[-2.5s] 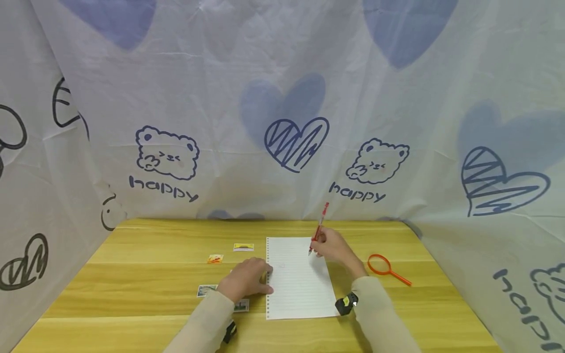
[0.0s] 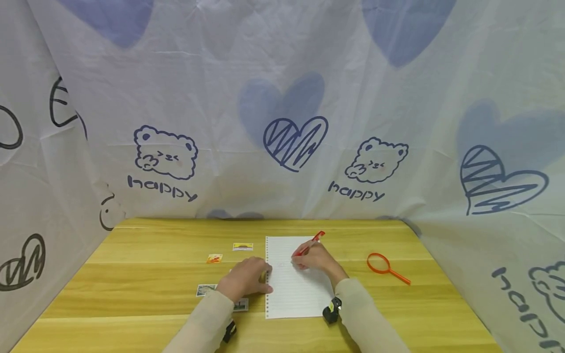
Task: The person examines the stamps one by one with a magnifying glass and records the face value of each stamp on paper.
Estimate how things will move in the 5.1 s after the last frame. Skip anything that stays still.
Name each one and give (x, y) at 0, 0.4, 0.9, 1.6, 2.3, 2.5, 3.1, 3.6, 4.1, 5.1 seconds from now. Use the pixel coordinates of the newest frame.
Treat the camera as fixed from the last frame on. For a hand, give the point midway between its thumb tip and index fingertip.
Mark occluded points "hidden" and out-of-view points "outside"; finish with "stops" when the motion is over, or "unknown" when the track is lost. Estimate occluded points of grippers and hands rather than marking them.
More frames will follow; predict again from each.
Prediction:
red pen: (308, 246) (309, 247) (308, 247) (311, 247) (314, 245) (314, 246) (313, 245) (320, 248) (331, 254) (348, 265)
right hand: (291, 255) (291, 257) (292, 258) (293, 256) (296, 257) (296, 256) (296, 256) (304, 251) (320, 245) (343, 248)

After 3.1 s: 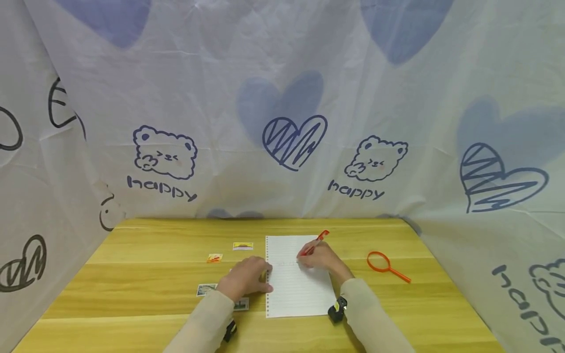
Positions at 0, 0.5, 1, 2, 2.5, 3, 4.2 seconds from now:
red pen: (313, 244) (320, 247) (330, 253) (348, 264) (354, 274) (358, 275) (358, 279)
right hand: (296, 255) (304, 250) (320, 244) (343, 247) (347, 249) stops

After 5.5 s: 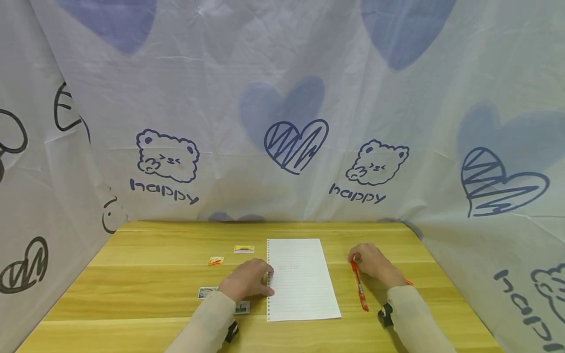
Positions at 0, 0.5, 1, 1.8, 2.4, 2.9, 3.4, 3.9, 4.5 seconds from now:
orange magnifying glass: (395, 275) (395, 275) (395, 275) (395, 275) (395, 275) (389, 271) (390, 271) (389, 271) (384, 267)
left hand: (272, 278) (270, 273) (256, 267) (243, 273) (239, 272) stops
right hand: (348, 257) (353, 254) (361, 254) (370, 259) (383, 266) (389, 268) (390, 271) (390, 272) (384, 266)

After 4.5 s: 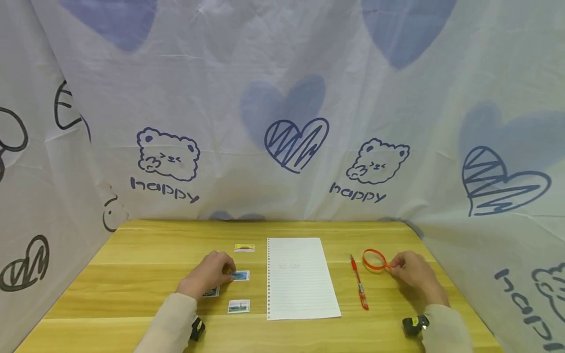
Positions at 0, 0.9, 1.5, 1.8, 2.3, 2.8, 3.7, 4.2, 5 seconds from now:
orange magnifying glass: (384, 266) (345, 257) (323, 258) (315, 259) (302, 261) (289, 262) (271, 266) (265, 267) (261, 271)
right hand: (384, 265) (348, 256) (328, 257) (320, 257) (308, 258) (296, 258) (279, 262) (273, 263) (269, 266)

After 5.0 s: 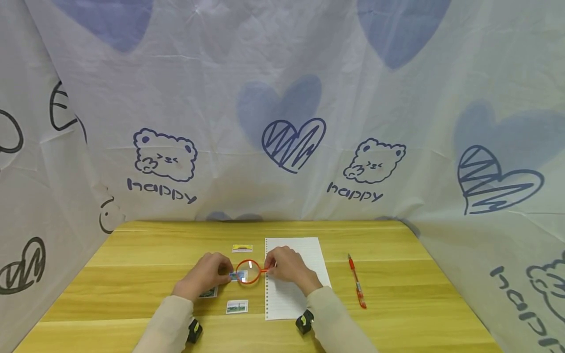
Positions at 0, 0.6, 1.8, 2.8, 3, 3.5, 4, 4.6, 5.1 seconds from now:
orange magnifying glass: (259, 272) (257, 273) (256, 273) (271, 263) (281, 261) (299, 261) (318, 259) (337, 261) (351, 262)
right hand: (267, 266) (265, 267) (264, 267) (280, 260) (287, 259) (306, 258) (324, 257) (340, 260) (352, 262)

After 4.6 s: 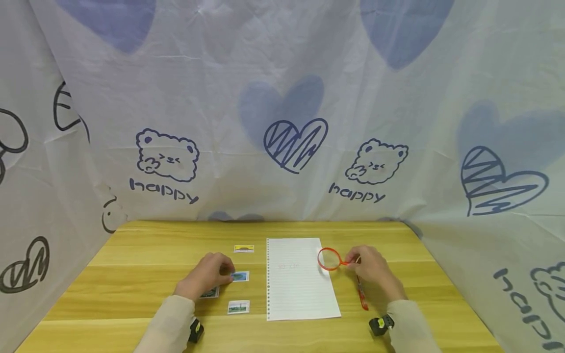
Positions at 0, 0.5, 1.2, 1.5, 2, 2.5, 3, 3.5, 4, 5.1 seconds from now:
orange magnifying glass: (339, 262) (353, 263) (368, 263) (377, 264) (391, 267) (397, 273) stops
left hand: (235, 272) (235, 271) (235, 271) (235, 271) (234, 271) (235, 271) (235, 271) (235, 271) (247, 263) (268, 268)
right hand: (342, 260) (354, 263) (370, 263) (378, 264) (391, 268) (397, 272) (397, 273) (398, 273) (375, 258) (349, 263)

